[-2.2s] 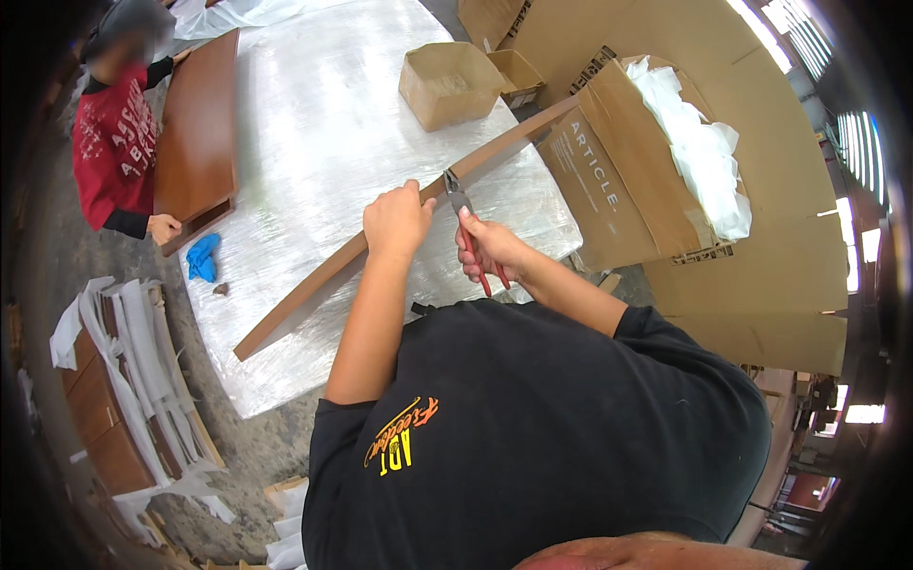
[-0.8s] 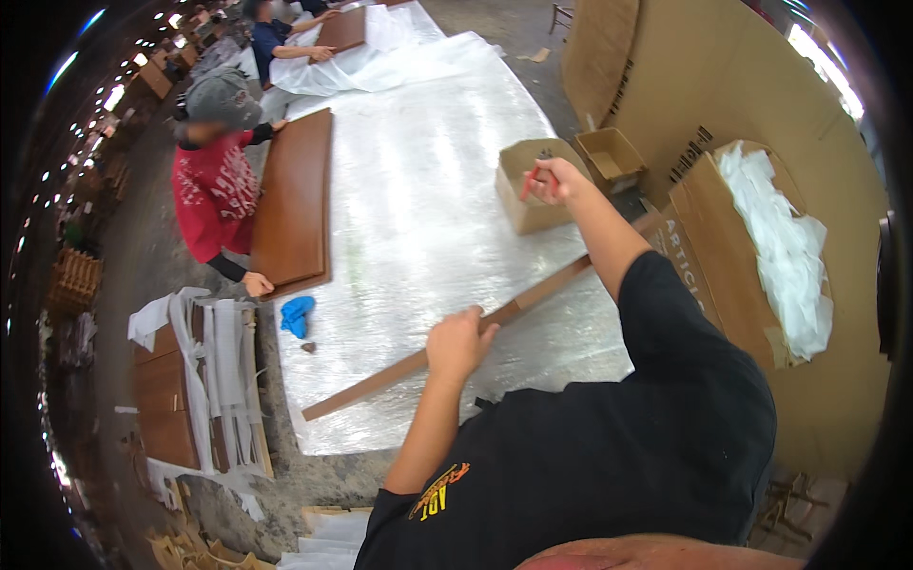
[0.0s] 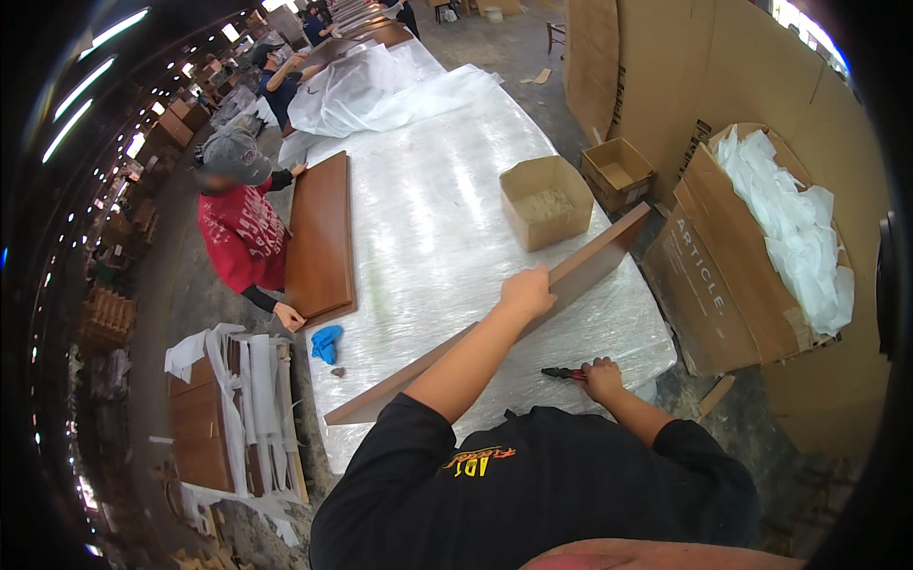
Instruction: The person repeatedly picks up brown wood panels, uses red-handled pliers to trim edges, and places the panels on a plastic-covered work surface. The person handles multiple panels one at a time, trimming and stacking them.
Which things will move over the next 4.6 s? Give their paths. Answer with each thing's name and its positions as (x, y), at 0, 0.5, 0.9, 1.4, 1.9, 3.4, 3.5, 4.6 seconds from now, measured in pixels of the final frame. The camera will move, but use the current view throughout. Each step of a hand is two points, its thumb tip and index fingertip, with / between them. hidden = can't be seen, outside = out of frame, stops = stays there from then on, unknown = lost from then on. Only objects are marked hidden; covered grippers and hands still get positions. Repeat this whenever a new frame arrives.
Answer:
brown notched wood panel: (511, 316) (521, 303) (515, 216) (461, 224) (445, 253) (416, 204) (414, 204) (410, 218)
left hand: (552, 296)/(541, 280) (545, 284)/(531, 269) (459, 256)/(453, 233) (375, 335)/(390, 345) (398, 325)/(408, 348) (405, 297)/(384, 292) (410, 307)/(388, 301) (667, 518)/(695, 512)
right hand: (584, 383)/(586, 373) (586, 352)/(592, 342) (542, 297)/(528, 277) (519, 237)/(509, 241) (486, 243)/(487, 251) (457, 256)/(465, 230) (461, 264)/(468, 239) (566, 544)/(556, 541)

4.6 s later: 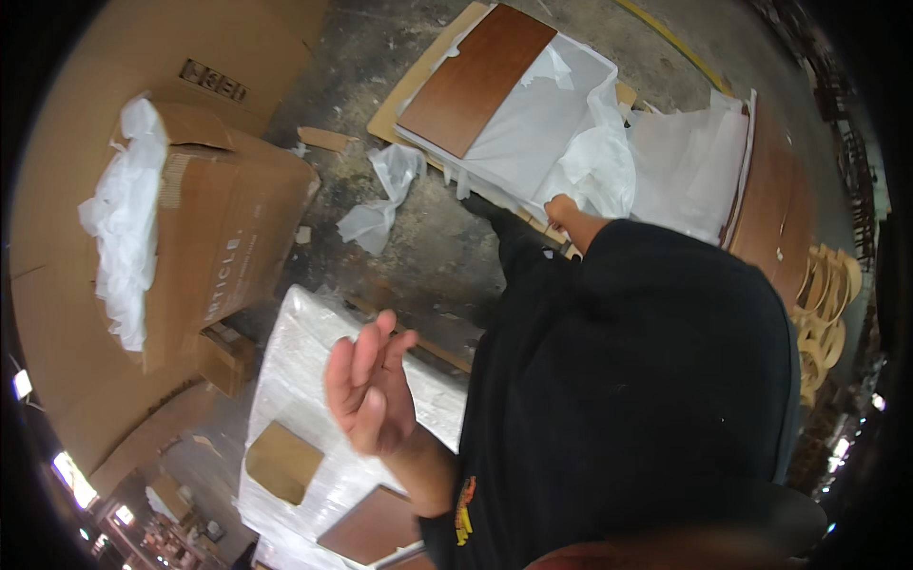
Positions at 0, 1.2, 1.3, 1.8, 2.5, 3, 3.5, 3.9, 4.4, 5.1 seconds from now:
red-handled pliers: (375, 382) (375, 382) (375, 382) (375, 382) (375, 382) (375, 382) (378, 378) (384, 392) (364, 476) (366, 478)
brown notched wood panel: (476, 78) (463, 81) (462, 81) (453, 61) (441, 135) (404, 506) (351, 565) (354, 566) (375, 554) (382, 546)
left hand: (378, 399)/(347, 349) (408, 125)/(394, 130) (409, 124)/(394, 130) (414, 112)/(407, 123) (483, 297)/(459, 298) (548, 520)/(542, 531) (467, 513)/(471, 525) (393, 495)/(402, 504) (390, 492)/(399, 501) (389, 488)/(397, 497)
right hand: (544, 207)/(547, 218) (463, 153)/(467, 172) (464, 154)/(467, 170) (489, 126)/(484, 143) (490, 86)/(482, 101) (312, 337)/(312, 359) (370, 364)/(353, 362) (382, 379)/(373, 371) (363, 457)/(358, 457) (357, 463)/(352, 461)

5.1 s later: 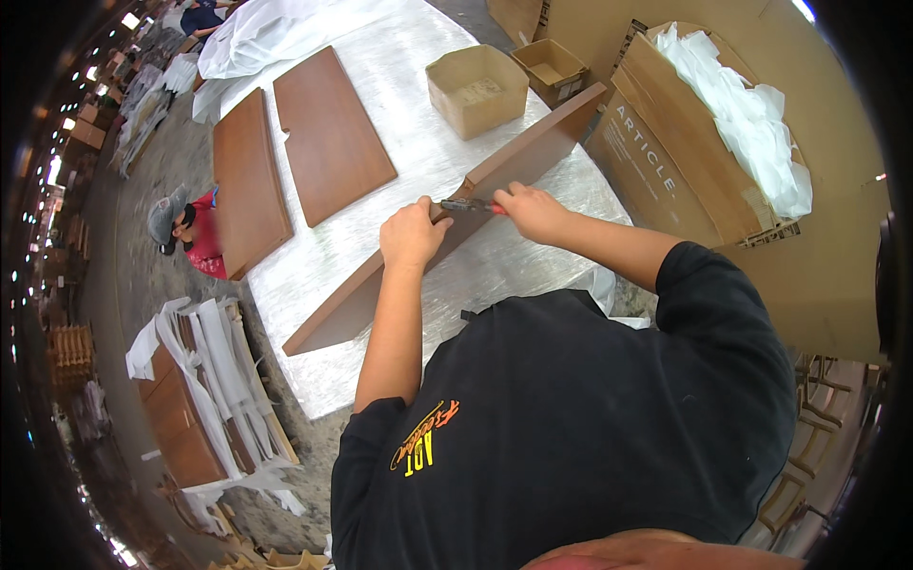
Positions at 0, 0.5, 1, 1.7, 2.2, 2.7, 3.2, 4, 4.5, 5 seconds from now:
red-handled pliers: (478, 207) (479, 212) (487, 241) (513, 242) (504, 232) (503, 238) (499, 238) (542, 173) (484, 86) (516, 226)
brown notched wood panel: (456, 217) (449, 219) (457, 212) (471, 221) (469, 212) (478, 214) (476, 211) (477, 202) (465, 216) (469, 207)
left hand: (449, 222)/(427, 219) (444, 222)/(422, 218) (444, 229)/(422, 230) (459, 247)/(445, 244) (457, 236)/(439, 234) (464, 239)/(447, 233) (461, 233)/(444, 226) (457, 221)/(434, 233) (449, 221)/(441, 229) (463, 221)/(444, 219)
right hand: (502, 210)/(504, 206) (488, 240)/(505, 233) (476, 255)/(494, 270) (521, 265)/(535, 266) (517, 254)/(524, 248) (523, 259)/(524, 252) (511, 259)/(521, 253) (532, 186)/(545, 206) (471, 81)/(469, 92) (519, 238)/(521, 246)

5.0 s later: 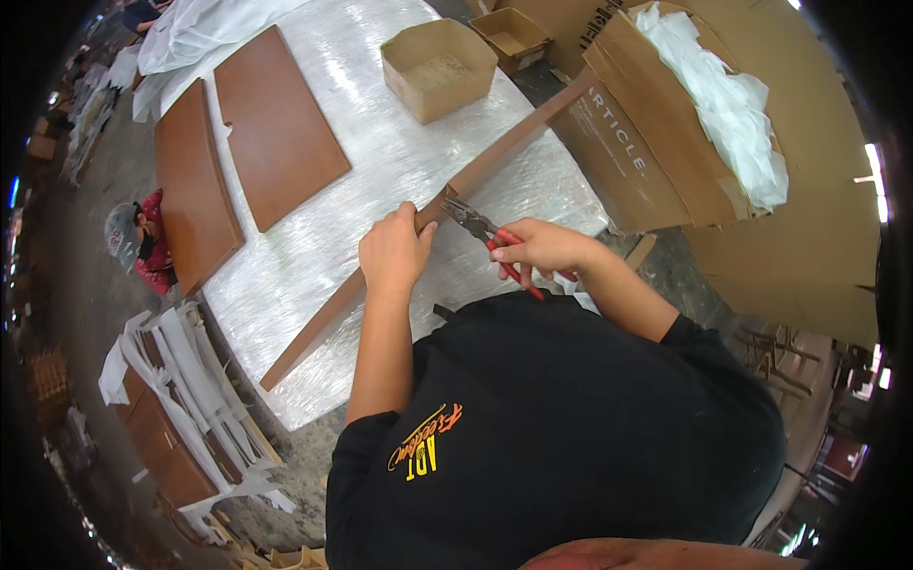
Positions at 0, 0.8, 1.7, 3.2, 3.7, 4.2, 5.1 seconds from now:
red-handled pliers: (494, 239) (490, 239) (470, 73) (514, 241) stops
brown notched wood panel: (437, 211) hidden (434, 203) (414, 81) (294, 144) (307, 173) (299, 171)
right hand: (495, 249)/(496, 254) (476, 234)/(493, 258) (458, 62)/(454, 88) (469, 185)/(445, 169) (365, 147)/(371, 152) (355, 149)/(374, 163) (394, 218)/(408, 194)

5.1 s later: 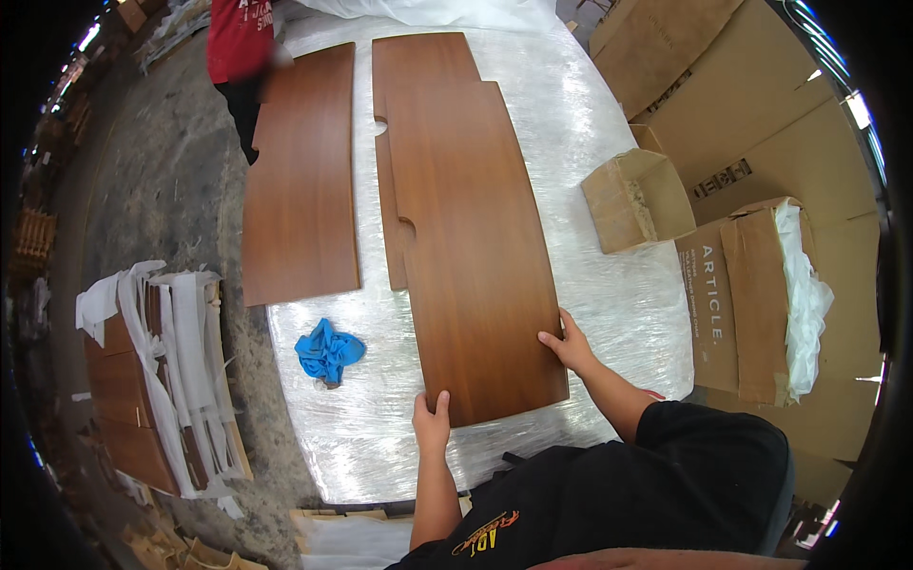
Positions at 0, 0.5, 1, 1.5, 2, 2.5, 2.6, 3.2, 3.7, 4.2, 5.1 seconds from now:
brown notched wood panel: (471, 239) (449, 172) (442, 157) (442, 151) (454, 157) (448, 176) stops
brown notched wood panel: hidden hidden hidden hidden hidden hidden hidden hidden hidden (580, 529) (538, 513)
white foam wrapping sheet: hidden hidden hidden hidden hidden (618, 534) (618, 534) (618, 534) (584, 525) (612, 544) (662, 509)
left hand: (445, 391)/(430, 389) (416, 299)/(390, 295) (406, 266)/(384, 261) (402, 255)/(381, 250) (403, 278)/(381, 268) (446, 409)/(441, 390) (465, 407)/(464, 388) (608, 475)/(604, 474) (591, 473)/(591, 469) (585, 521)/(587, 523) (582, 485)/(582, 478)
right hand: (539, 333)/(554, 310) (516, 243)/(538, 219) (497, 214)/(521, 188) (492, 205)/(518, 184) (503, 256)/(518, 233) (573, 436)/(568, 446) (591, 436)/(582, 446) (542, 517)/(518, 515) (526, 511)/(521, 512) (637, 526)/(637, 524) (533, 512)/(514, 508)

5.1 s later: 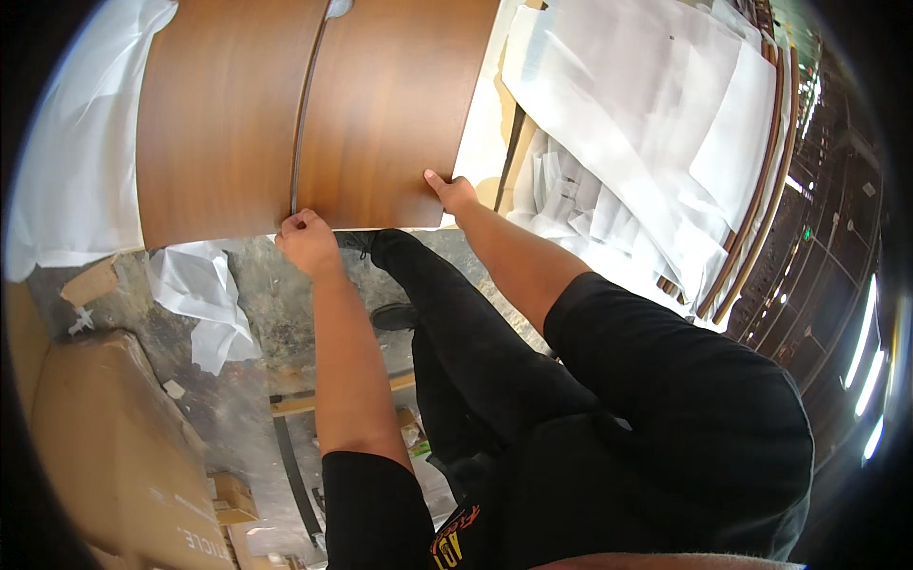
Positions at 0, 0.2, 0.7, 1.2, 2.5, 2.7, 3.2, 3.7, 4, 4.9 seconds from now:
red-handled pliers: (396, 537) (396, 537) (396, 537) (396, 537) (396, 537) (419, 516) (397, 526) outside outside outside
brown notched wood panel: (392, 100) (398, 106) (417, 63) (547, 116) (433, 522) (443, 536) (436, 554) (446, 555) (432, 565) (426, 565)
left hand: (302, 209)/(292, 214) (310, 211)/(296, 216) (342, 225)/(330, 222) (657, 383)/(658, 376) (544, 527)/(541, 532) (536, 532)/(535, 531) (474, 563)/(479, 558) (480, 563)/(485, 558) outside/(472, 567) outside
right hand: (422, 171)/(443, 185) (438, 171)/(458, 182) (464, 186)/(474, 198) (425, 144)/(404, 196) (415, 528)/(384, 524) (406, 510)/(381, 519) (389, 516)/(380, 513) outside outside outside

